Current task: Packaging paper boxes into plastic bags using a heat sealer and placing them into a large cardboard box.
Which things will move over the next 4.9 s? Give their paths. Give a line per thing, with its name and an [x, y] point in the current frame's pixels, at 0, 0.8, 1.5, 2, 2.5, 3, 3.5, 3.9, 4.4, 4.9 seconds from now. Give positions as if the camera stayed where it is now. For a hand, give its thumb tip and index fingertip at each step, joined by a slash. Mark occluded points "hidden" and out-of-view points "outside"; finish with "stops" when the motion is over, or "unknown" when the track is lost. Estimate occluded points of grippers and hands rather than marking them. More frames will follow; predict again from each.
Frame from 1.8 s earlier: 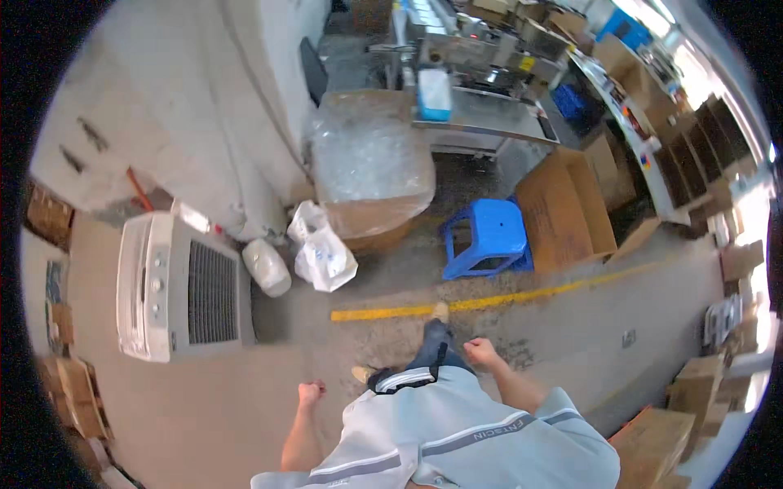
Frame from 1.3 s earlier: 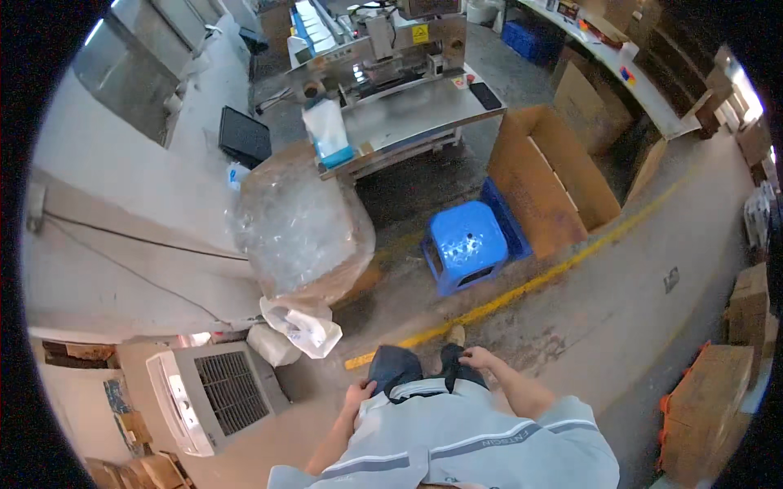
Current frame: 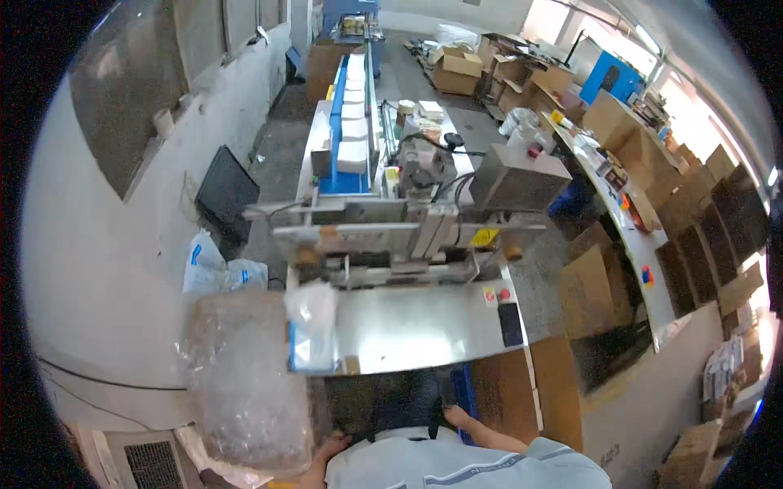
clear plastic bag: hidden hidden [314, 329] [307, 318] [302, 320] [297, 310] [439, 368] [439, 367] [440, 375] [428, 355]
left hand: [355, 434]/[347, 436] [381, 367]/[372, 359] [303, 313]/[290, 310] [290, 296]/[285, 299] [286, 293]/[280, 287] [279, 299]/[275, 289] [437, 366]/[432, 344] [428, 364]/[421, 353] [432, 385]/[429, 382] [414, 346]/[406, 345]
right hand: [448, 414]/[449, 414] [436, 366]/[441, 353] [465, 379]/[465, 373] [455, 381]/[455, 374] [449, 379]/[448, 369] [459, 371]/[459, 362] [451, 362]/[449, 360] [457, 360]/[460, 357] [462, 378]/[464, 376] [451, 342]/[452, 340]

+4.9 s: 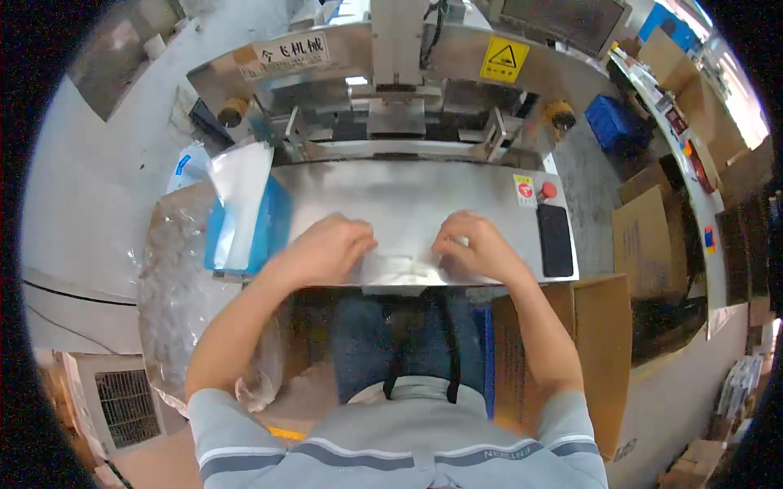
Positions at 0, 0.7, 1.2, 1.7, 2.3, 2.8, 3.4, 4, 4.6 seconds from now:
clear plastic bag: [401, 267] [392, 175] [389, 175] [394, 174] [396, 164] [391, 171] [396, 170] [425, 229] [446, 242]
stack of white paper napkins: hidden hidden hidden hidden [390, 167] [390, 167] [396, 168] [426, 229] [447, 241]
left hand: [373, 244]/[363, 243] [383, 127]/[375, 127] [412, 241]/[389, 213] [412, 244]/[390, 218] [393, 232]/[354, 207] [388, 231]/[352, 207] [389, 166]/[369, 158] [393, 222]/[397, 217] [430, 181]/[420, 165]
right hand: [444, 248]/[446, 246] [428, 134]/[429, 131] [408, 153]/[408, 125] [412, 143]/[410, 122] [415, 128]/[412, 109] [455, 214]/[457, 197] [415, 171]/[426, 156] [426, 260]/[460, 203] [445, 277]/[481, 228]

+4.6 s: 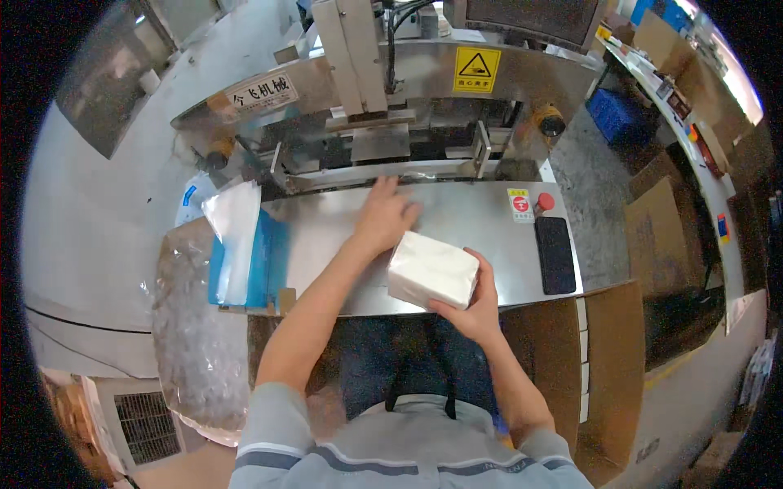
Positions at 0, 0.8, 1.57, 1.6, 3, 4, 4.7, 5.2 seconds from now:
clear plastic bag: [432, 270] [428, 271] [435, 288] [436, 288] [463, 271] [318, 320] hidden hidden
stack of white paper napkins: [432, 270] [428, 272] [433, 300] [435, 300] [430, 291] [437, 266] [395, 327] [439, 331]
left hand: [418, 205]/[409, 188] [164, 294]/[153, 287] [445, 303]/[408, 262] [445, 302]/[409, 261] [422, 294]/[406, 265] [301, 320]/[308, 310] [274, 312]/[307, 294] [431, 337]/[413, 274]
right hand: [436, 304]/[471, 251] [431, 301]/[463, 251] [451, 304]/[468, 268] [453, 302]/[471, 267] [506, 240]/[493, 245] [466, 277]/[473, 257] [437, 319]/[430, 282] [456, 344]/[477, 275]

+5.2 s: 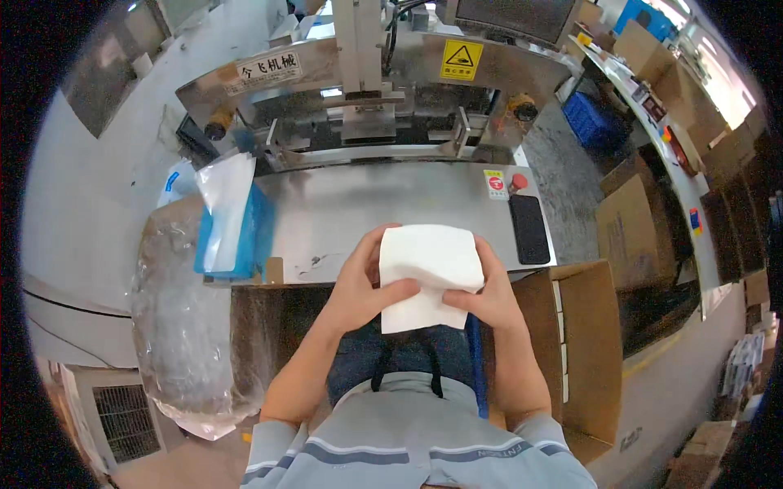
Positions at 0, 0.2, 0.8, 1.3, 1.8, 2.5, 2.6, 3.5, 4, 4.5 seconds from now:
stack of white paper napkins: [428, 274] [415, 271] [448, 211] [441, 211] [464, 248] [475, 269] [476, 276] [493, 266] [583, 192] [521, 70]
left hand: [419, 285]/[401, 229] [410, 286]/[394, 226] [421, 259]/[414, 231] [395, 224]/[417, 210] [422, 248]/[445, 226] [454, 272]/[452, 220] [454, 280]/[458, 219] [479, 266]/[474, 219] [460, 259]/[455, 221] [455, 276]/[456, 238]
right hand: [442, 296]/[460, 233] [432, 293]/[451, 234] [467, 252]/[498, 208] [426, 284]/[419, 240] [544, 231]/[534, 214] [511, 274]/[522, 238] [523, 290]/[527, 239] [507, 285]/[528, 249] [594, 210]/[598, 207] [532, 78]/[533, 84]

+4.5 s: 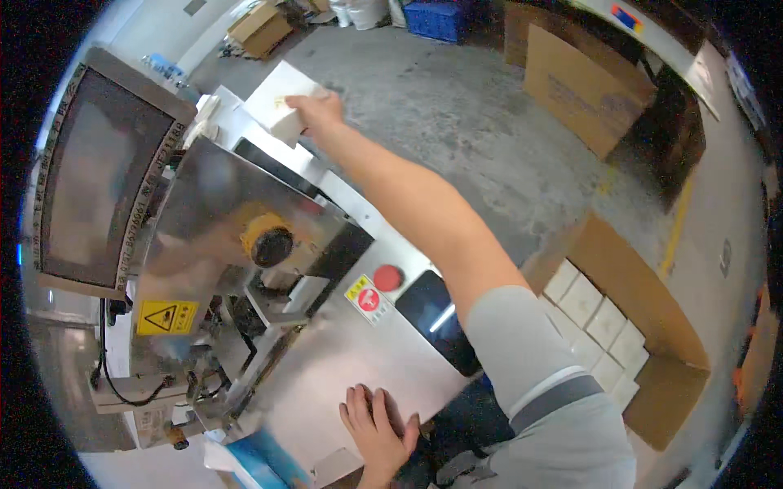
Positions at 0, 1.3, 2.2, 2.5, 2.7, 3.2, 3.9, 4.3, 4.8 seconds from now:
clear plastic bag: hidden [250, 457] outside outside outside outside [370, 488] [394, 481] outside
left hand: [419, 417]/[387, 391] [232, 453]/[226, 455] outside outside outside [340, 482]/[346, 477] outside/[348, 486] outside/[379, 478] outside
right hand: [300, 98]/[316, 94] [484, 401]/[474, 382] outside outside outside outside/[339, 488] [393, 485]/[392, 480] [413, 476]/[412, 469] [396, 480]/[396, 473]

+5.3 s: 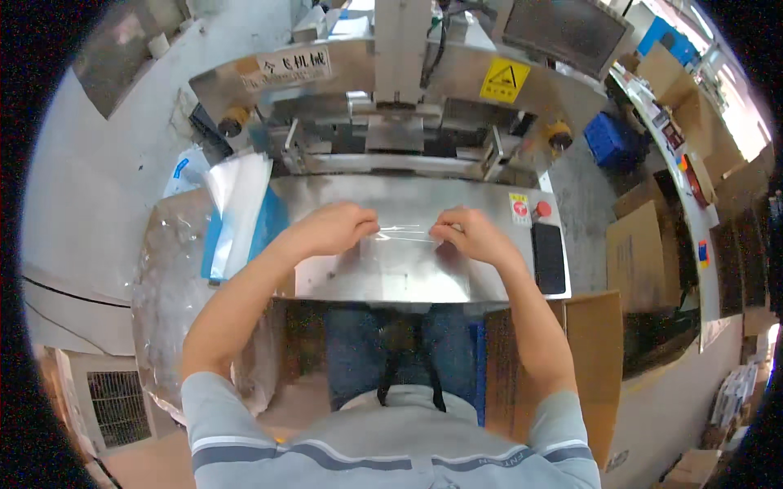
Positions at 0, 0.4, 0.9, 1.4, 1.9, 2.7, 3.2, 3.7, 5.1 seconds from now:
clear plastic bag: [404, 254] [397, 224] [395, 189] [393, 183] [388, 190] [391, 182] [397, 182] [391, 188] [451, 277]
stack of white paper napkins: hidden hidden hidden hidden hidden hidden [390, 185] [390, 185] [456, 279]
left hand: [377, 235]/[370, 233] [373, 189]/[368, 190] [383, 139]/[381, 140] [386, 145]/[384, 129] [418, 263]/[395, 231] [409, 257]/[375, 223] [387, 249]/[349, 222] [378, 239]/[349, 217] [135, 289]/[121, 291]
right hand: [441, 233]/[445, 234] [437, 189]/[438, 193] [426, 146]/[432, 147] [418, 146]/[427, 144] [403, 170]/[408, 143] [408, 145]/[412, 131] [418, 141]/[420, 123] [457, 248]/[457, 227] [469, 301]/[483, 261]

